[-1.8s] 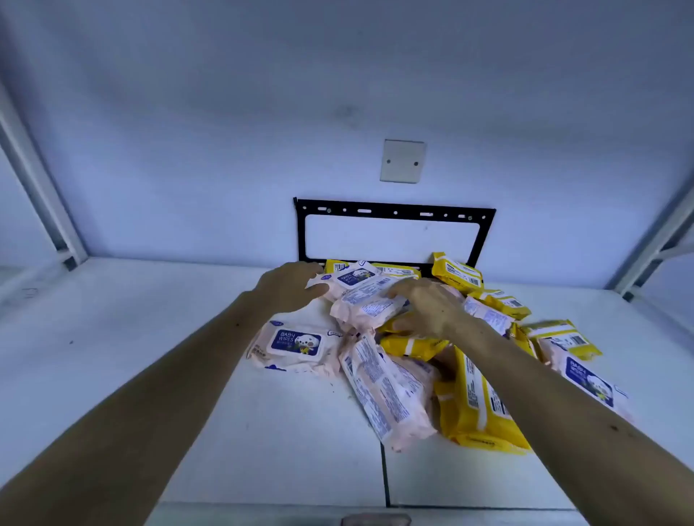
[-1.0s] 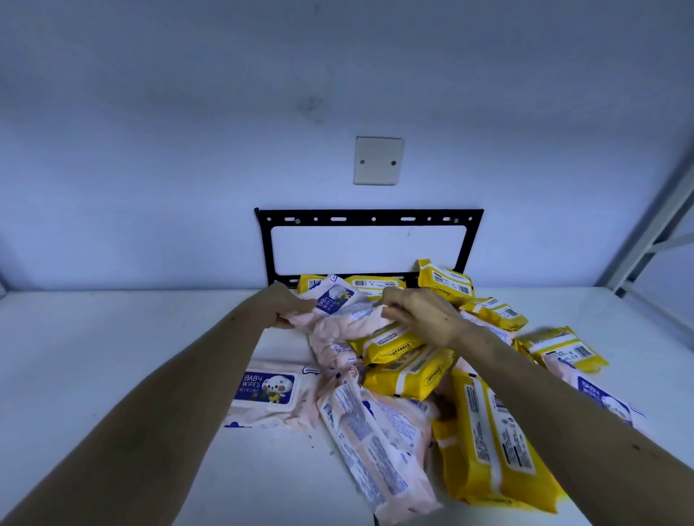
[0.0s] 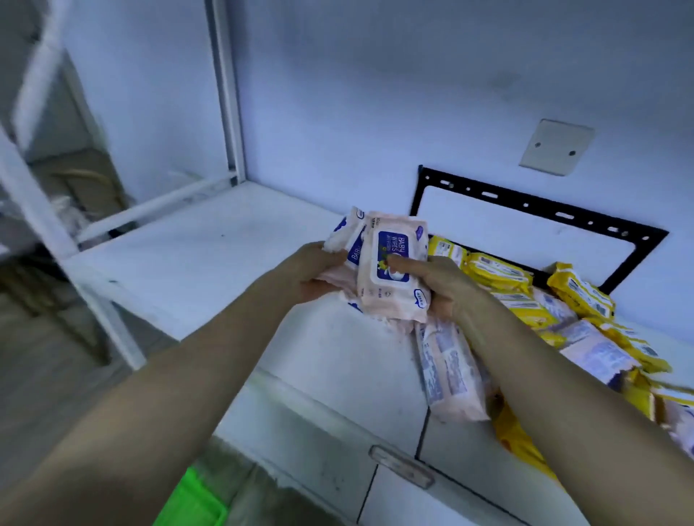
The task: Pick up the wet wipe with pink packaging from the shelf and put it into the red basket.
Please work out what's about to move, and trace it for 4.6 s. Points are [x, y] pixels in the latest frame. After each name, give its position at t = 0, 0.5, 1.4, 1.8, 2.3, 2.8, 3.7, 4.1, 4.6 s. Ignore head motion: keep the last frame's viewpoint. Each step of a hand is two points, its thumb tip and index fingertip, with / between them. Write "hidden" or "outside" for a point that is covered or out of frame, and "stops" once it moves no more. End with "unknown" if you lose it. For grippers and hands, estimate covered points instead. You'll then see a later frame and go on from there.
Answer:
pink wet wipes pack: [346, 252] [36, 409] outside outside outside outside outside stops
pink wet wipes pack: [394, 266] [152, 369] outside outside outside outside outside stops
left hand: [347, 258]/[357, 255] [61, 419]/[80, 395] outside outside outside outside outside [261, 347]/[264, 318] [364, 297]/[343, 271]
right hand: [385, 269]/[387, 266] [121, 389]/[132, 379] outside outside outside outside [72, 498]/[83, 471] [353, 403]/[359, 379] [423, 357]/[469, 313]

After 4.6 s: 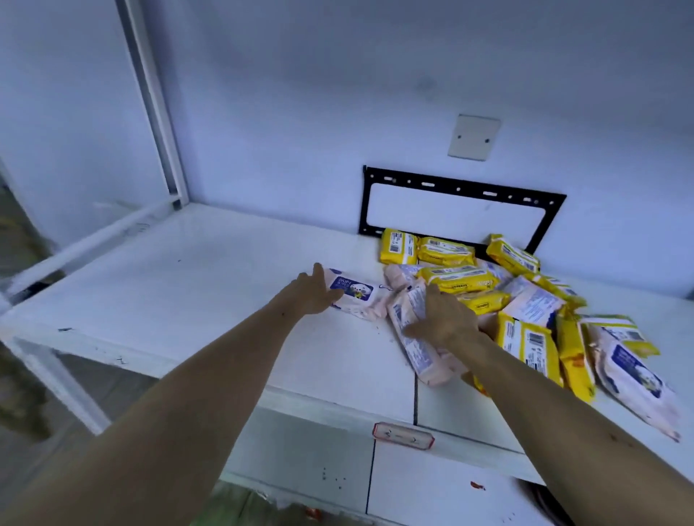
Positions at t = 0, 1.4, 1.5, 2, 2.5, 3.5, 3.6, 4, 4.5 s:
pink wet wipes pack: [354, 293] [329, 284] [326, 283] [285, 300] outside outside outside outside outside
pink wet wipes pack: [419, 331] [413, 278] [412, 279] [356, 289] [120, 488] outside outside outside outside
left hand: [339, 290]/[315, 271] [335, 278]/[314, 284] [330, 277]/[313, 285] [289, 297]/[283, 304] outside outside outside outside outside
right hand: [402, 332]/[433, 286] [397, 282]/[424, 278] [397, 283]/[419, 278] [341, 297]/[350, 291] [125, 496]/[129, 463] outside outside outside outside

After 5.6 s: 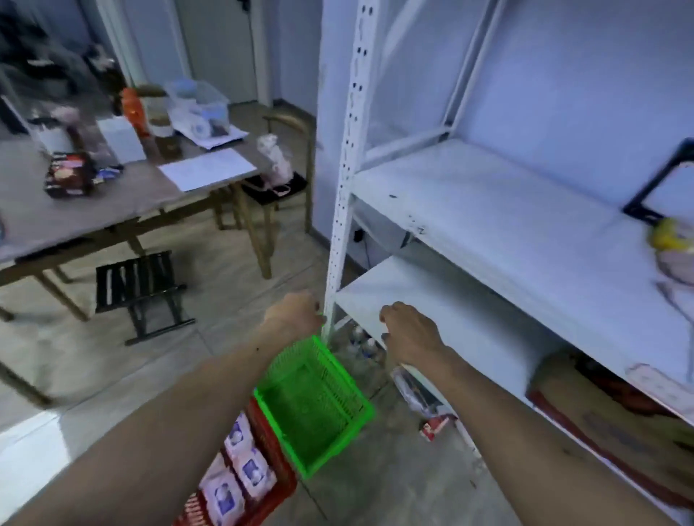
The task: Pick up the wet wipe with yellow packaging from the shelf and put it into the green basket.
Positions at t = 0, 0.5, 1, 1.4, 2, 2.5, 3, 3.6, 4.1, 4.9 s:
yellow wet wipes pack: outside outside outside outside outside outside outside [454, 239] [291, 331] [290, 384]
yellow wet wipes pack: outside outside outside outside outside outside outside [526, 267] [352, 328] [321, 383]
left hand: [320, 317]/[315, 312] [616, 262]/[600, 250] outside outside outside outside outside [458, 239]/[458, 242] [288, 327]/[289, 334] [291, 384]/[288, 389]
right hand: [385, 332]/[384, 317] outside outside outside outside outside outside [519, 252]/[509, 255] [342, 321]/[345, 325] [319, 387]/[328, 378]

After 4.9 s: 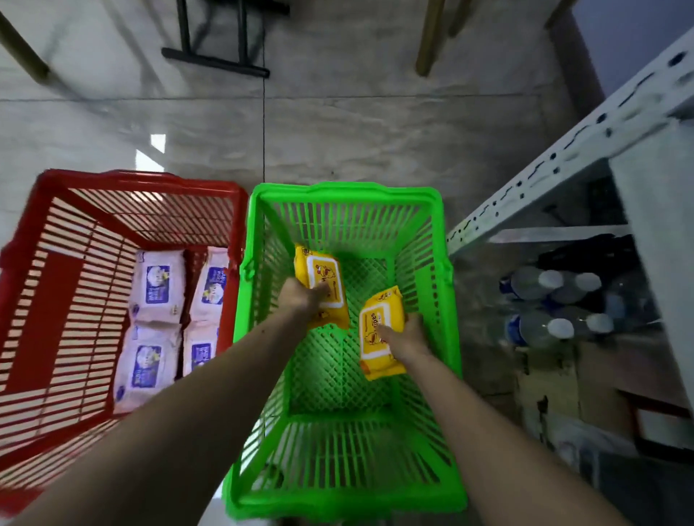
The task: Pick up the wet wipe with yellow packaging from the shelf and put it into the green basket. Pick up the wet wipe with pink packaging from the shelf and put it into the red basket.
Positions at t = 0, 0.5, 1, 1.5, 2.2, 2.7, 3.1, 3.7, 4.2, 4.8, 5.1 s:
yellow wet wipes pack: [382, 333] [376, 303] [372, 277] stops

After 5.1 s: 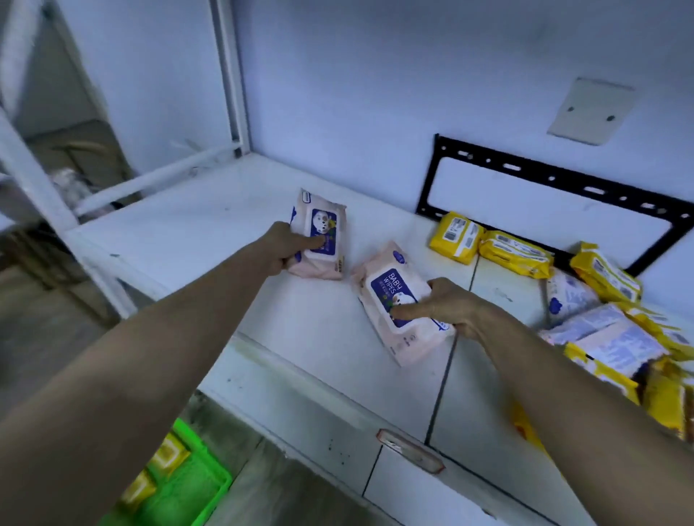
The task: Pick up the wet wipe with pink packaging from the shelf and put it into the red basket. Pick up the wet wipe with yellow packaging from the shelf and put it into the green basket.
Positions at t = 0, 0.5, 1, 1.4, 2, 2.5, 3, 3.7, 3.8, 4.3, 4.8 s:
pink wet wipes pack: [319, 235] outside outside outside outside outside outside stops
pink wet wipes pack: [401, 303] [73, 440] outside outside outside outside outside stops
left hand: [326, 243]/[320, 241] outside outside outside outside outside outside outside outside [361, 324]/[355, 306] [580, 341]/[559, 305]
right hand: [394, 322]/[397, 310] [83, 438]/[82, 436] outside outside outside outside outside [61, 491]/[74, 463] [96, 456]/[114, 424] [439, 396]/[446, 365] [669, 411]/[683, 394]

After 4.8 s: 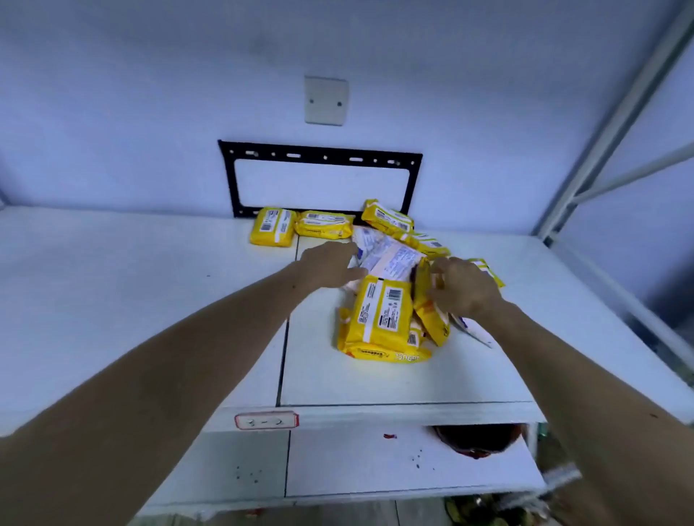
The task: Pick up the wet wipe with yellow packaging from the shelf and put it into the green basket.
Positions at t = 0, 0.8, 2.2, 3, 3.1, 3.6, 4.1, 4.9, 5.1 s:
pink wet wipes pack: [386, 261] [387, 260] [312, 280] [95, 334] [1, 408] outside outside outside outside
pink wet wipes pack: [473, 325] [478, 302] [381, 254] [170, 273] [104, 335] outside outside outside outside
left hand: [368, 269]/[353, 250] [397, 271]/[374, 261] [321, 286]/[318, 272] [102, 328]/[96, 319] [6, 398]/outside outside outside outside outside
right hand: [427, 291]/[433, 277] [464, 331]/[471, 293] [383, 253]/[405, 246] [179, 256]/[171, 256] [105, 292]/[93, 302] outside outside outside outside

